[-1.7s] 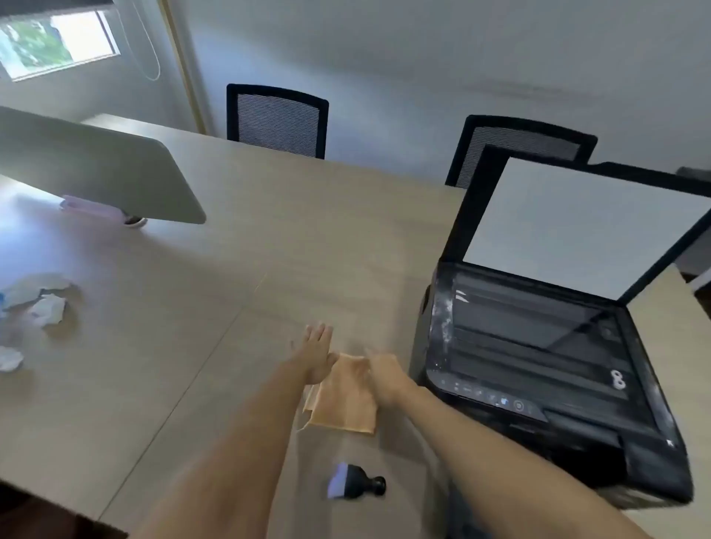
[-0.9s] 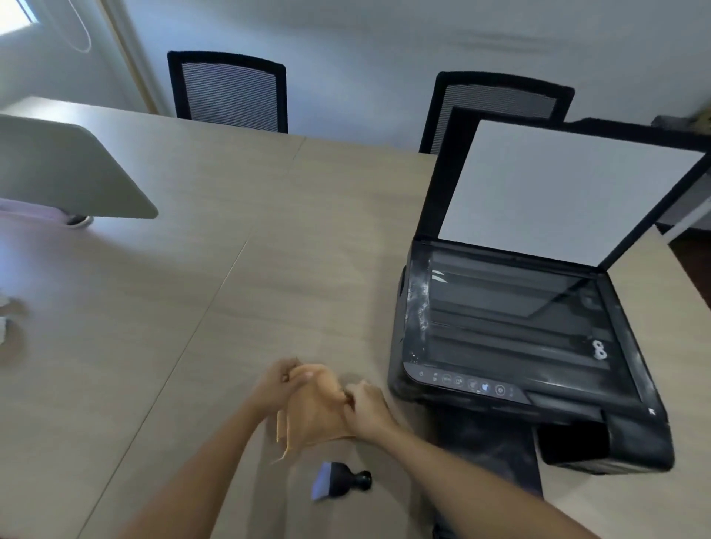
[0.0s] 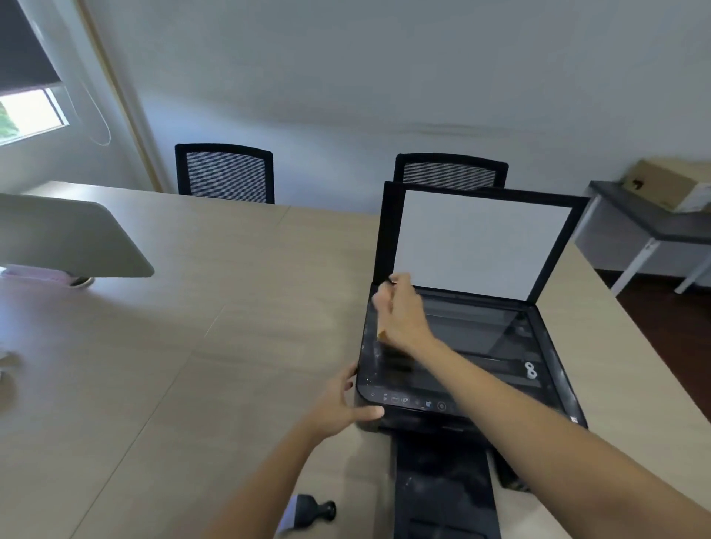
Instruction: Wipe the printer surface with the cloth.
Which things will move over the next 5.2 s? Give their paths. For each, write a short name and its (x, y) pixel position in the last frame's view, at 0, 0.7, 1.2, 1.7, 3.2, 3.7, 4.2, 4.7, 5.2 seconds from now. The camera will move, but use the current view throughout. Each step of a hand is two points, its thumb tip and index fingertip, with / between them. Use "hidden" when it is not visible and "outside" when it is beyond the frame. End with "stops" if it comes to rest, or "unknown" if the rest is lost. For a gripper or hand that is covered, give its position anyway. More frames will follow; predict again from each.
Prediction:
orange cloth: (387, 306) (374, 313) (371, 336) (381, 310) (395, 357) (374, 363) (360, 372) (397, 359) (381, 377)
left hand: (386, 413)/(367, 365) (381, 399)/(364, 363) (380, 398)/(364, 362) (382, 394)/(364, 358) (379, 403)/(364, 365) (361, 417)/(359, 384) (372, 416)/(361, 400) (373, 413)/(356, 379) (374, 411)/(357, 377)
right hand: (383, 291)/(386, 283) (359, 310)/(369, 286) (354, 335)/(367, 307) (367, 308)/(377, 284) (387, 367)/(369, 347) (384, 332)/(371, 325) (360, 361)/(364, 340) (410, 343)/(401, 341) (370, 393)/(358, 369)

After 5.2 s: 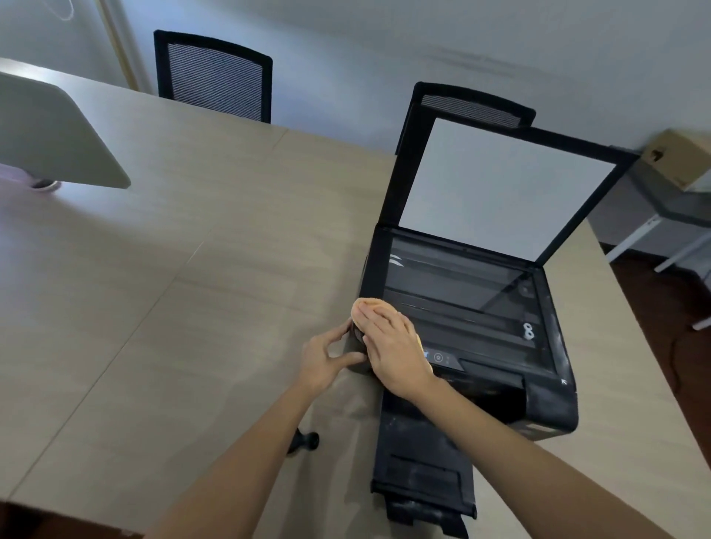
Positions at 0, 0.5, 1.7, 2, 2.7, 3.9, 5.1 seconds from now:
orange cloth: (380, 322) (406, 326) (473, 356) (436, 348) (412, 296) (466, 359) (566, 338)
left hand: (369, 355)/(353, 320) (364, 356)/(350, 319) (362, 354)/(350, 322) (364, 355)/(351, 325) (367, 344)/(357, 310) (365, 358)/(351, 323) (471, 376)/(449, 340)
right hand: (367, 337)/(356, 311) (423, 340)/(394, 320) (485, 386)/(455, 350) (424, 373)/(404, 335) (405, 300)/(389, 283) (416, 352)/(432, 322) (570, 353)/(576, 343)

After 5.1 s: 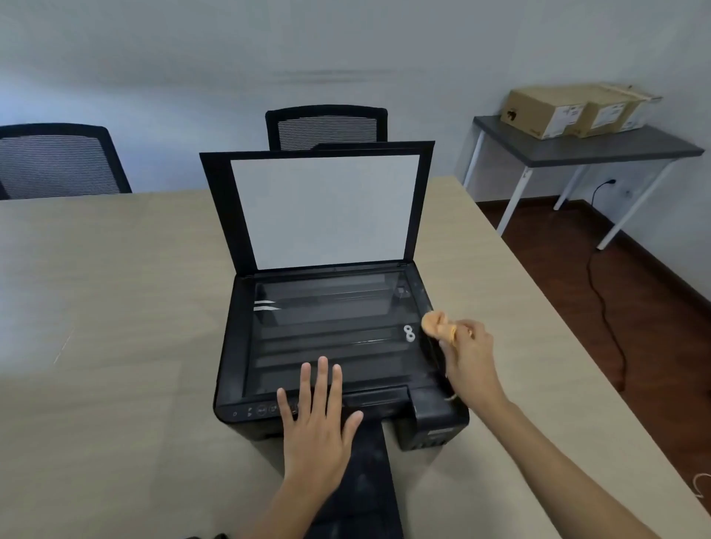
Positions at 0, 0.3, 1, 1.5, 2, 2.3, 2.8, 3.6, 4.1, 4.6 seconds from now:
orange cloth: (440, 329) (412, 275) (461, 363) (441, 340) (443, 351) (435, 328) (423, 303) (412, 276) (361, 285) (277, 288)
left hand: (354, 409)/(330, 375) (356, 408)/(332, 375) (354, 408)/(330, 374) (355, 412)/(331, 374) (356, 407)/(331, 373) (358, 410)/(331, 372) (358, 412)/(331, 373) (295, 371)/(267, 345) (226, 357)/(217, 348) (221, 357)/(218, 347)
right hand: (446, 344)/(451, 330) (419, 287)/(407, 270) (460, 333)/(458, 343) (420, 360)/(422, 335) (431, 379)/(433, 342) (422, 353)/(427, 323) (413, 325)/(416, 302) (401, 293)/(408, 275) (316, 287)/(327, 271) (261, 306)/(241, 303)

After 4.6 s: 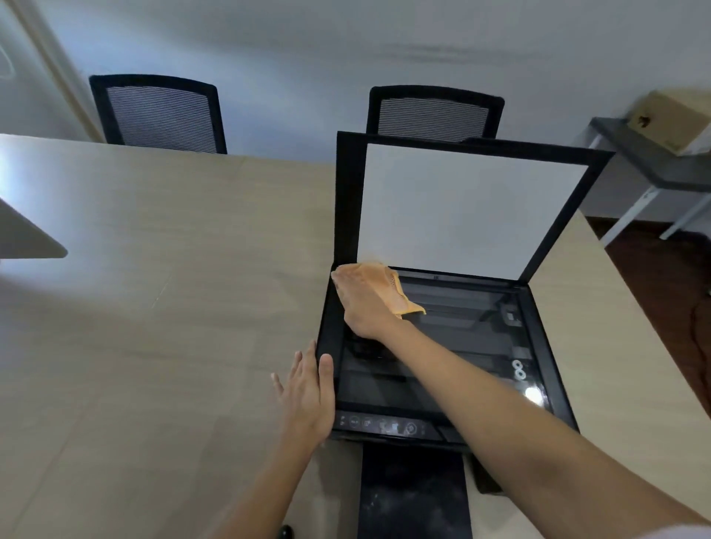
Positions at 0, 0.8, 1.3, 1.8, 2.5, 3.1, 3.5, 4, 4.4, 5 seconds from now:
orange cloth: (378, 289) (378, 328) (378, 320) (380, 313) (380, 326) (417, 420) (428, 425) (427, 423) (422, 422) (411, 425)
left hand: (322, 357)/(310, 338) (322, 359)/(309, 338) (322, 360)/(310, 339) (325, 359)/(310, 339) (319, 356)/(313, 339) (309, 353)/(317, 335) (308, 354)/(309, 343) (311, 355)/(313, 340) (303, 338)/(331, 339) (320, 349)/(315, 331)
right hand: (358, 304)/(339, 298) (351, 324)/(352, 299) (353, 312)/(352, 292) (353, 297)/(353, 277) (350, 308)/(353, 285) (378, 421)/(362, 391) (395, 424)/(395, 379) (384, 414)/(388, 376) (380, 407)/(392, 371) (367, 427)/(378, 386)

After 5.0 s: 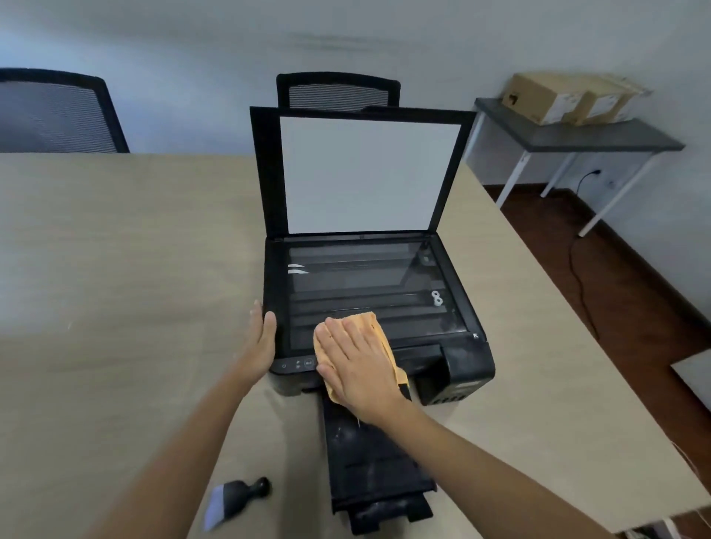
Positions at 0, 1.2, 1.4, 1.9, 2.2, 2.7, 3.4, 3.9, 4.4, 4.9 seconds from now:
orange cloth: (358, 353) (457, 363) (466, 373) (467, 361) (456, 364) (456, 363) (423, 374) (393, 373) (426, 355) (442, 342)
left hand: (267, 309)/(260, 299) (387, 388)/(371, 345) (389, 389)/(371, 346) (343, 352)/(315, 314) (299, 331)/(273, 304) (293, 325)/(270, 301) stops
right hand: (321, 363)/(325, 331) (459, 356)/(461, 326) (461, 390)/(444, 362) (442, 368)/(432, 356) (443, 357)/(436, 352) (442, 363)/(433, 344) (415, 347)/(414, 344) (389, 343)/(382, 340) (448, 350)/(456, 322) (439, 320)/(468, 296)

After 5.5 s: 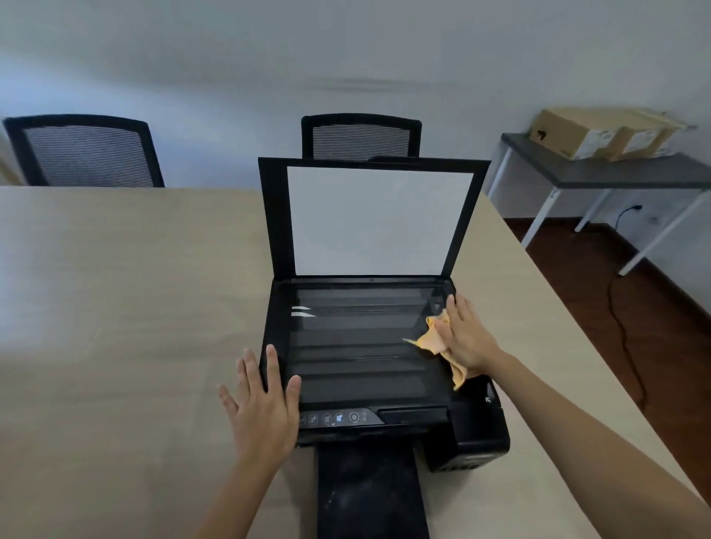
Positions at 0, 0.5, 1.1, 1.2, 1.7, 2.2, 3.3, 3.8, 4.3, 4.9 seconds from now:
orange cloth: (447, 343) (478, 445) (242, 513) (208, 479) (275, 342) (270, 397) (384, 424) (309, 441) (324, 450) (409, 437)
left hand: (292, 375)/(269, 354) (265, 381)/(248, 359) (194, 476)/(248, 464) (168, 461)/(208, 449) (277, 326)/(258, 313) (272, 363)/(279, 349) (348, 418)/(327, 437) (261, 425)/(266, 416) (246, 438)/(239, 423) (355, 438)/(338, 435)
right hand: (438, 321)/(456, 302) (475, 406)/(463, 388) (292, 459)/(294, 406) (377, 412)/(381, 371) (461, 376)/(487, 361) (463, 377)/(482, 378) (471, 378)/(488, 389) stops

